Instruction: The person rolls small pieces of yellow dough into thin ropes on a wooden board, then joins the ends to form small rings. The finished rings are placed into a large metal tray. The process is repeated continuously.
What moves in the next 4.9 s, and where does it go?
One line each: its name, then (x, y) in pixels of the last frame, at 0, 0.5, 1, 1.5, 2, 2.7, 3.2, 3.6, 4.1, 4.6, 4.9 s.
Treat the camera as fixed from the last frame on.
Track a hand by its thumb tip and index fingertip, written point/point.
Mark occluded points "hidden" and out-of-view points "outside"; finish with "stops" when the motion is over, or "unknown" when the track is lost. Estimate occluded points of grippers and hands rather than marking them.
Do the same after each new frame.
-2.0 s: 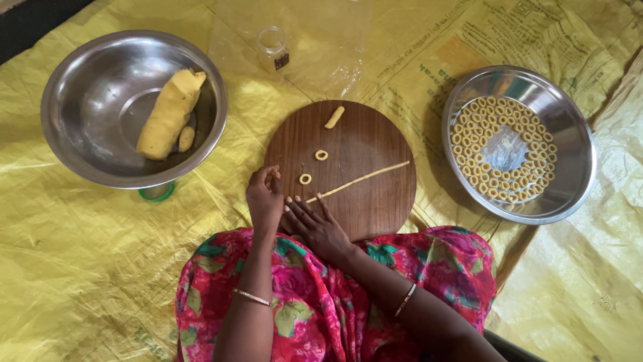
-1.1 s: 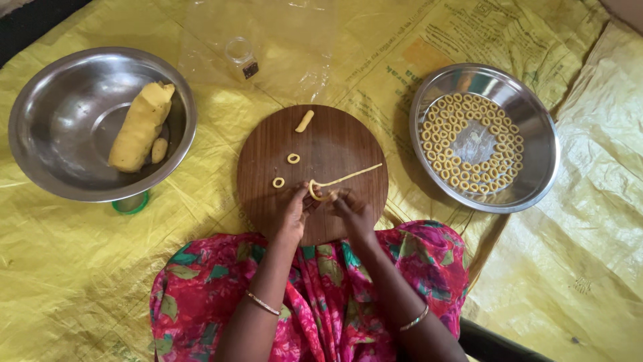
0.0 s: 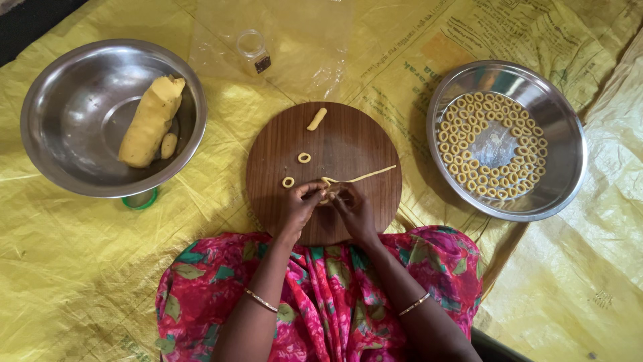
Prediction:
small yellow dough ring: hidden hidden (303, 183) (307, 184) (310, 183) (313, 186) (312, 184) (311, 187) (269, 175) stops
left hand: (324, 192)/(326, 187) (315, 192)/(314, 184) (300, 177)/(301, 174) (306, 178)/(306, 174) (306, 177)/(304, 173) (307, 183)/(307, 174) (306, 180)/(306, 172) (306, 179)/(306, 173) (273, 172)/(266, 165) (260, 177)/(259, 171) (321, 196)/(329, 200)
right hand: (333, 196)/(332, 188) (325, 200)/(321, 189) (318, 206)/(314, 196) (329, 190)/(320, 182) (318, 181)/(316, 177) (323, 180)/(316, 178) (323, 178)/(315, 178) (320, 179)/(313, 178) (310, 203)/(306, 193) (311, 191)/(312, 184) (316, 197)/(319, 188)

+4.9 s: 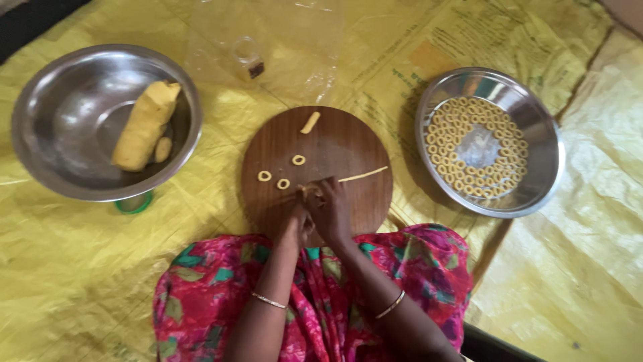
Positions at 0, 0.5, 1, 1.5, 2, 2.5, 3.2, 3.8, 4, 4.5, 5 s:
thin yellow dough rope: (350, 178) (349, 181) (358, 178) (367, 178) stops
small yellow dough ring: hidden hidden (320, 189) (320, 192) (317, 187) (314, 182) (329, 179) (326, 177) (324, 179) (326, 175) (313, 174)
left hand: (312, 195)/(320, 199) (312, 192)/(313, 189) (314, 186)/(313, 183) (319, 188)/(318, 186) (315, 185)/(313, 179) (310, 178)/(309, 175) (323, 177)/(320, 173) (317, 175)/(317, 170) (317, 172)/(318, 171) (318, 173)/(314, 167) (306, 173)/(307, 170)
right hand: (308, 195)/(312, 185) (339, 190)/(334, 188) (328, 190)/(329, 184) (340, 189)/(334, 176) (330, 194)/(325, 181) (329, 190)/(326, 178) (335, 177)/(329, 173) (336, 176)/(329, 172) (333, 176)/(327, 173) (332, 175)/(329, 168) (329, 186)/(323, 176)

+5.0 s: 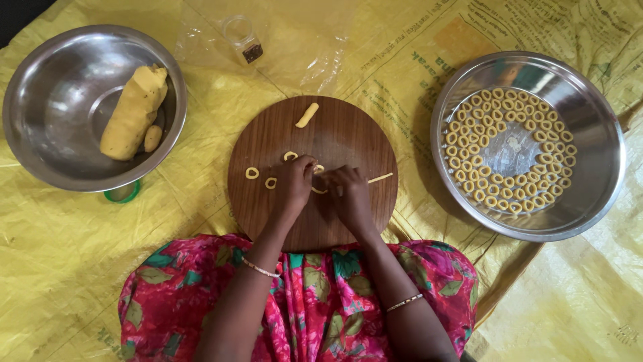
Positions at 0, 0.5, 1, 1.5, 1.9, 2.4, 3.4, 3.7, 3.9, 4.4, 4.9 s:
thin yellow dough rope: (371, 181) (365, 184) (351, 174) (346, 158) (349, 160) (343, 171) (338, 175) hidden hidden hidden hidden
small yellow dough ring: hidden hidden hidden hidden (338, 176) (340, 181) (325, 169) (336, 171) stops
left hand: (312, 167)/(313, 163) (302, 184)/(301, 182) (335, 169)/(337, 169) (333, 163)/(335, 160) (333, 167)/(336, 166) (341, 174)/(337, 169) (322, 159)/(324, 156) (332, 162)/(334, 160) (331, 160)/(337, 161) (335, 165)/(336, 158) (333, 168)/(335, 161)
right hand: (331, 185)/(325, 174) (317, 189)/(319, 180) (352, 186)/(350, 182) (350, 173)/(349, 168) (345, 178)/(345, 168) (354, 181)/(346, 161) (343, 175)/(341, 163) (341, 170)/(338, 166) (345, 170)/(340, 165) stops

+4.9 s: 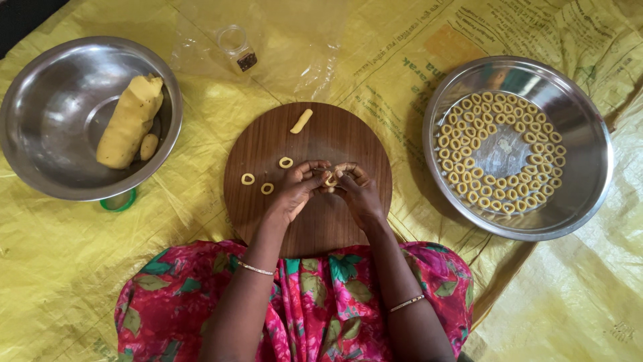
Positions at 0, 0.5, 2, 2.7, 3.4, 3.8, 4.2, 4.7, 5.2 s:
thin yellow dough rope: hidden hidden hidden (342, 182) (339, 161) (343, 161) stops
small yellow dough ring: (331, 179) (329, 181) (332, 165) (312, 145) (316, 141) stops
small yellow dough ring: hidden hidden hidden hidden hidden (337, 163) (336, 165) (334, 166) (315, 162)
left hand: (325, 174)/(327, 167) (327, 174)/(328, 173) (326, 168)/(323, 159) (315, 144)/(313, 134) (326, 151)/(333, 156) (337, 149)/(336, 150) (338, 159)/(338, 156) (334, 166)/(331, 155) (315, 156)/(315, 149)
right hand: (340, 172)/(336, 170) (339, 172)/(333, 171) (340, 169)/(337, 163) (320, 182)/(320, 170) (352, 165)/(349, 158) (344, 166)/(346, 159) (344, 166)/(341, 159) (339, 172)/(335, 161) (349, 163)/(344, 157)

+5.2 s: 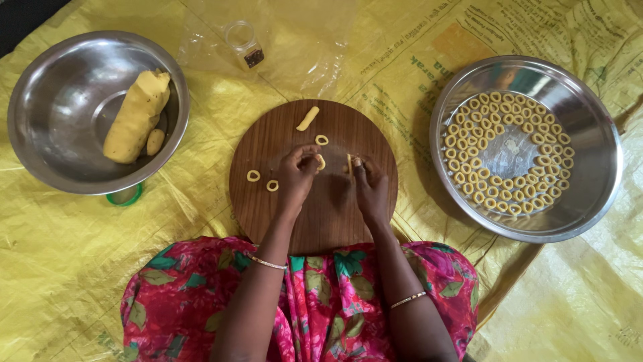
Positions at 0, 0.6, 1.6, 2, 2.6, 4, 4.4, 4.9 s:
thin yellow dough rope: (350, 164) (350, 178) hidden hidden hidden (353, 193) stops
small yellow dough ring: (320, 162) (330, 166) (338, 170) (341, 170) (340, 171) (318, 165) (314, 178) (316, 194)
left hand: (319, 156)/(320, 149) (327, 159)/(329, 157) (334, 164)/(334, 162) (328, 161)/(333, 159) (328, 164)/(330, 160) (315, 162)/(315, 156) (310, 173)/(311, 168) (312, 190)/(315, 185)
right hand: (353, 163)/(349, 157) (343, 175)/(341, 164) (346, 167)/(342, 162) (349, 166)/(344, 163) (350, 168)/(346, 163) (356, 185)/(346, 177) (405, 156)/(410, 144) (432, 174)/(434, 162)

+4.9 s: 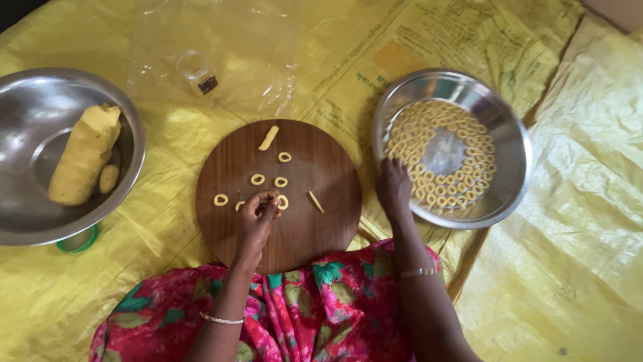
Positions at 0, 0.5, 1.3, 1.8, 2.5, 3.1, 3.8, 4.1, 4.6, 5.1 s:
small yellow dough ring: (284, 157) (284, 157) (284, 157) (284, 157) (284, 157) (284, 157) (292, 158) (341, 139) (368, 130) (408, 132)
small yellow dough ring: (281, 202) (308, 198) (425, 136) (411, 155) (428, 157) (413, 149) (413, 149) (413, 149) (413, 149) hidden
large steel tray of dough rings: (452, 148) (432, 158) stops
left hand: (276, 199)/(278, 194) (304, 198)/(302, 186) (317, 207)/(319, 177) (315, 180)/(311, 173) (318, 187)/(316, 174) (318, 209)/(321, 194) (282, 167)/(285, 161) (327, 149)/(325, 145) (345, 139)/(347, 133) (349, 152)/(344, 148)
right hand: (383, 174)/(384, 164) (346, 193)/(347, 180) (412, 135)/(418, 131) (414, 154)/(414, 155) (423, 160)/(422, 154) (345, 140)/(344, 134) (332, 162)/(328, 152) (347, 150)/(340, 147) (360, 140)/(354, 140) (388, 136)/(388, 130)

